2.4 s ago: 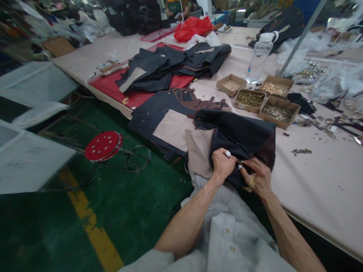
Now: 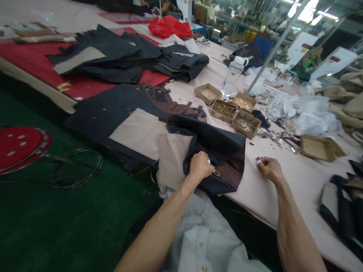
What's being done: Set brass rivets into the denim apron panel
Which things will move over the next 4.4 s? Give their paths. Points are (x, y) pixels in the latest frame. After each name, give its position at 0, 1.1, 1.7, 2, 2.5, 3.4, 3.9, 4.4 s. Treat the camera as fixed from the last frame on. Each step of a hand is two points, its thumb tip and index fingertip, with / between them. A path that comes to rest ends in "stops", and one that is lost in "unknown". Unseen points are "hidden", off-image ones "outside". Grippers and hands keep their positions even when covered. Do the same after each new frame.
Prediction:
dark denim apron panel with beige pocket: (205, 150) (206, 152) (204, 151) (204, 151) (204, 152) (205, 159) (219, 153) (220, 167)
small brass rivet: (259, 161) (215, 172) (213, 171) (214, 171) hidden hidden hidden hidden
left hand: (208, 168)/(208, 162) (210, 172)/(209, 169) (206, 173)/(208, 169) (206, 171)/(208, 167) (207, 169)/(208, 167) (192, 190)/(196, 185) (165, 134)/(160, 128) (214, 182)/(202, 176)
right hand: (260, 164)/(260, 165) (217, 175)/(215, 175) (218, 172)/(216, 172) (217, 172)/(216, 171) (216, 171)/(216, 169) (234, 159)/(225, 151) (235, 119)/(236, 121) (253, 116)/(248, 119)

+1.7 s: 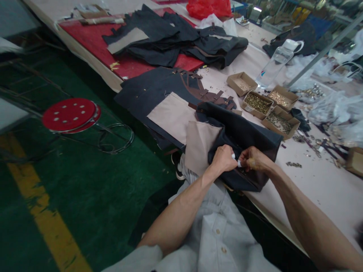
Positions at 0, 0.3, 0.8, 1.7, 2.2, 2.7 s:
dark denim apron panel with beige pocket: (233, 141) (232, 141) (231, 142) (234, 149) (261, 145) (257, 159)
left hand: (232, 162)/(234, 159) (232, 161)/(234, 158) (233, 160)/(235, 157) (219, 176)/(223, 172) (216, 114)/(209, 108) (260, 173)/(243, 164)
right hand: (244, 165)/(241, 164) (243, 164)/(241, 163) (240, 163)/(241, 162) (265, 155)/(257, 145) (286, 110)/(285, 113) (313, 109)/(302, 113)

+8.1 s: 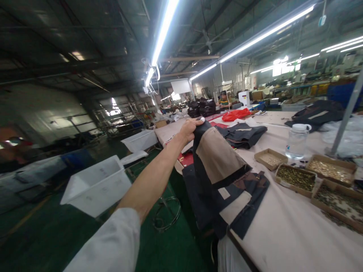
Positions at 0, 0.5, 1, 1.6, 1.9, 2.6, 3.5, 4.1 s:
dark denim apron panel with beige pocket: (218, 155) (265, 178) (290, 225) (303, 230) (309, 212) (291, 236) (288, 261) (281, 266)
left hand: (205, 120)/(203, 122) (220, 121)/(223, 121) (215, 164)/(222, 159) (233, 214)/(238, 200) (235, 202)/(232, 184) (231, 216)/(233, 202) (232, 218)/(233, 207) outside

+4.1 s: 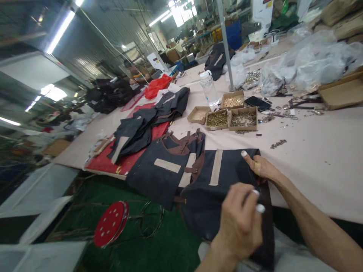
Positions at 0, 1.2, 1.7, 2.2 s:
dark denim apron panel with beige pocket: (221, 196) hidden hidden (210, 192)

